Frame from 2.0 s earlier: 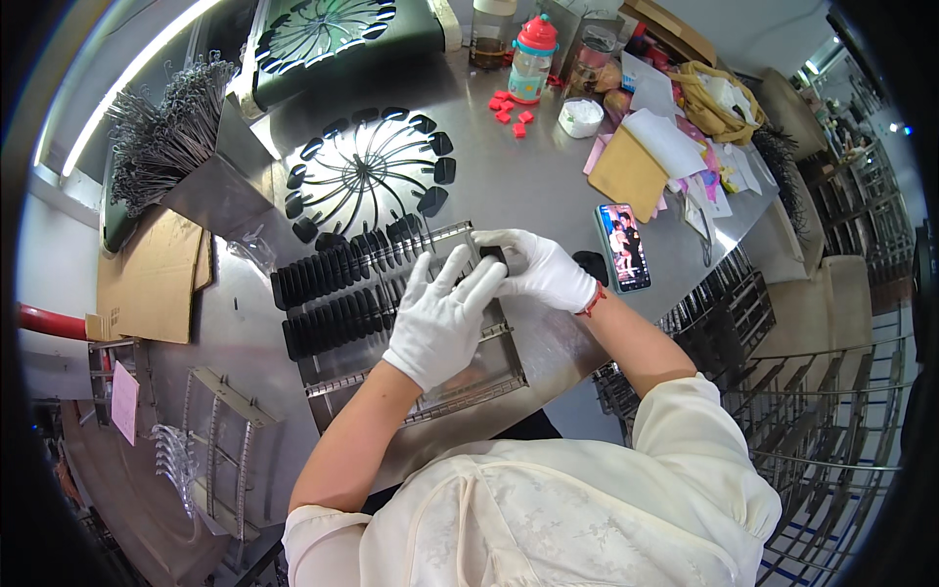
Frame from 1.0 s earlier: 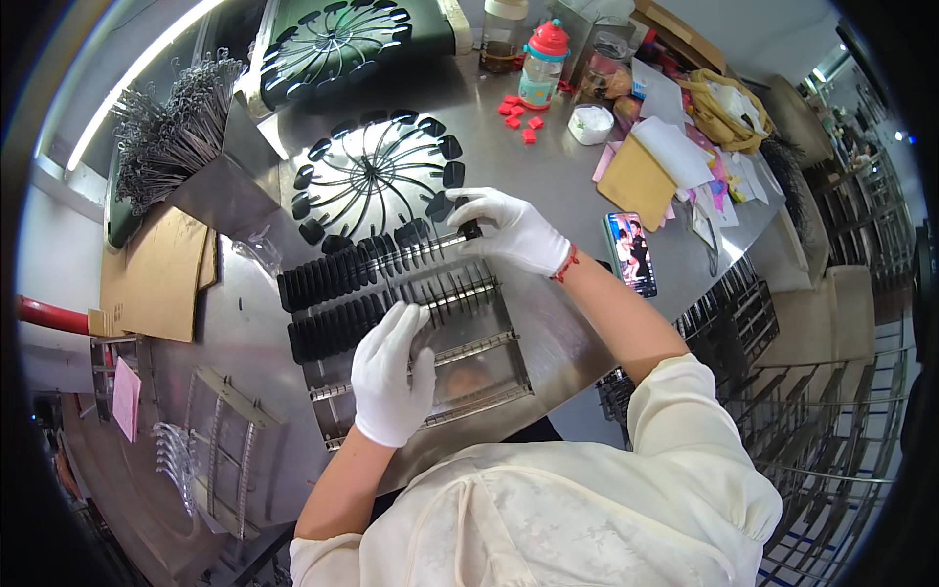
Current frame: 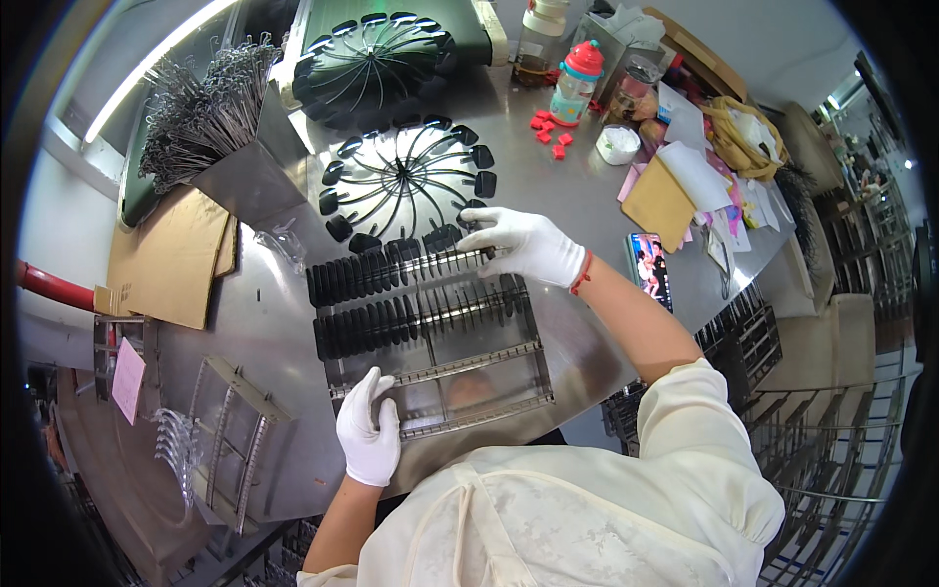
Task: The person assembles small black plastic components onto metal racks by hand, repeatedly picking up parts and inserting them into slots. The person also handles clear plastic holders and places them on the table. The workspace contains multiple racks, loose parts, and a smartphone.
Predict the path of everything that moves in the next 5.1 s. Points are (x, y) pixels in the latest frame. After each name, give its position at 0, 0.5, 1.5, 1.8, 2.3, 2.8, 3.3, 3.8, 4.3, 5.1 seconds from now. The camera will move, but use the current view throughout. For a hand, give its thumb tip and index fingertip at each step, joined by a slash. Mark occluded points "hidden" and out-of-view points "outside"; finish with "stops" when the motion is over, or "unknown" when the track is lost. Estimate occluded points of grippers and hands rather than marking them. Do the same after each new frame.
slotted metal rack with black parts: (430, 343) (430, 340) (429, 337) (440, 337) (452, 358) (465, 379) (464, 379) (458, 376) (472, 376) (497, 390)
small stack of black plastic lenses: (489, 251) (493, 246) (615, 294) stops
thin metal wire rod: hidden hidden hidden hidden (66, 325) (173, 398) (203, 386) (237, 373) (272, 359) (320, 331)
left hand: (386, 406)/(375, 368) (384, 403)/(374, 367) (221, 312)/(225, 306) (185, 147)/(174, 145) (43, 327)/(41, 304) (142, 409)/(144, 403) (399, 321)/(363, 268) (420, 291)/(390, 243) (216, 344)/(235, 338) (255, 323)/(272, 323)
right hand: (488, 271)/(462, 244) (497, 260)/(476, 230) (464, 433)/(472, 415) (472, 426)/(498, 406) (482, 457)/(513, 439) (493, 478)/(522, 456) (501, 480)/(519, 463) (490, 482)/(509, 463) (507, 485)/(537, 468) (545, 489)/(554, 473)

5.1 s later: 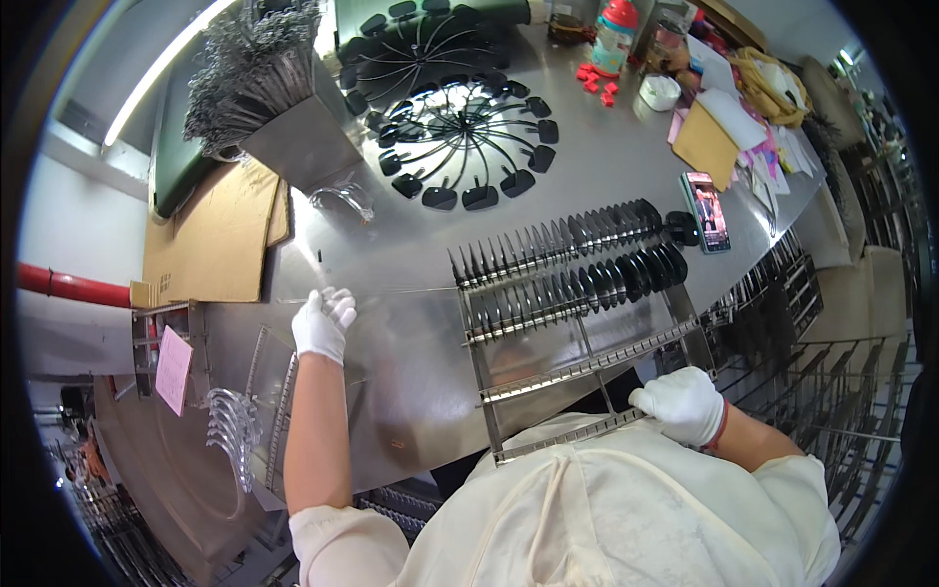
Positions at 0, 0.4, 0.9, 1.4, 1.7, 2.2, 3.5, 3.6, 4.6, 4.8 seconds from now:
slotted metal rack with black parts: (578, 329) (556, 319) (505, 297) (518, 296) (518, 296) (518, 296) (527, 292) (528, 294) (579, 318) (585, 318)
thin metal wire rod: (384, 291) (460, 284) (452, 252) (462, 248) (472, 240) hidden hidden hidden hidden hidden
thin metal wire rod: hidden hidden hidden hidden hidden hidden (205, 104) (202, 104) (370, 315) (395, 306)
left hand: (314, 290)/(332, 288) (419, 282)/(429, 303) (381, 265)/(390, 261) (384, 273)/(380, 263) (387, 272)/(378, 260) (375, 269)/(377, 270) (193, 99)/(180, 105) (178, 97)/(169, 104) (288, 301)/(309, 304) (315, 293)/(331, 297)
right hand: (633, 426)/(643, 407) (627, 414)/(638, 403) (552, 406)/(574, 386) (626, 146)/(601, 154) (603, 178)/(603, 174) (565, 167)/(564, 195) (571, 390)/(605, 366) (570, 390)/(604, 366) (624, 410)/(650, 391) (633, 408)/(659, 390)

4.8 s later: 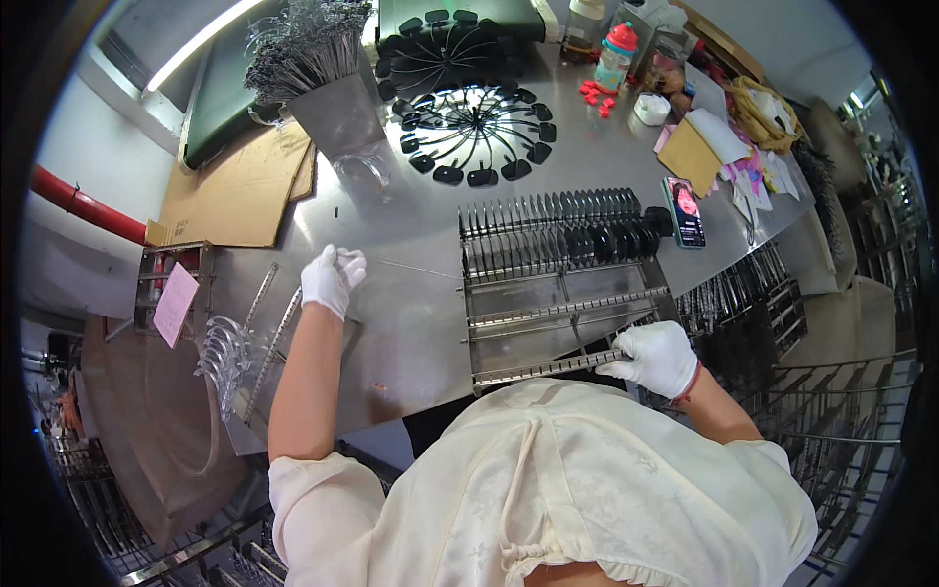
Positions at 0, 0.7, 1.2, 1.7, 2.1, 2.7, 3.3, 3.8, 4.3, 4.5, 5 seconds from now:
slotted metal rack with black parts: (563, 288) (525, 268) (510, 259) (514, 256) (500, 249) (506, 253) stops
thin metal wire rod: (396, 266) (408, 266) (383, 256) (388, 254) (422, 249) hidden hidden hidden hidden hidden hidden
black spoked plastic lens wheel: (443, 62) (443, 62) (443, 62) (443, 62) (443, 62) (443, 62) (443, 62) (452, 51) (426, 129) (388, 160) (292, 222)
left hand: (327, 243)/(341, 249) (394, 252)/(400, 262) (346, 243)/(356, 247) (353, 242)/(367, 250) (385, 237)/(387, 244) (373, 245)/(376, 243) (439, 243)/(415, 196) (452, 282)/(435, 230) (429, 157)/(398, 121) (398, 175)/(375, 134) (289, 237)/(280, 180)
right hand: (604, 372)/(629, 357) (557, 350)/(588, 339) (539, 340)/(570, 324) (545, 328)/(577, 313) (522, 333)/(546, 320) (569, 194)/(566, 197) (528, 105)/(529, 110) (475, 65)/(477, 69) (482, 176)/(480, 171) (443, 191)/(450, 191) (461, 128)/(464, 134)

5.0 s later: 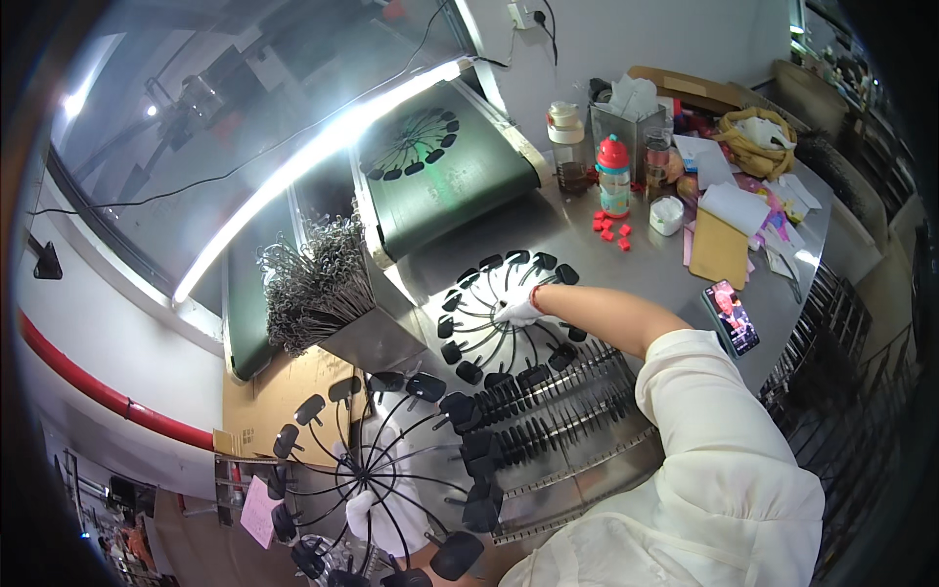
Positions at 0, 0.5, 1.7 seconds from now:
black spoked plastic lens wheel: (364, 475) (414, 489) outside
black spoked plastic lens wheel: (508, 316) (424, 481) (526, 585)
left hand: (367, 498)/(339, 440) (450, 500)/(378, 429) outside/(483, 551)
right hand: (494, 313)/(498, 315) (475, 405)/(467, 415) (596, 492)/(586, 490)

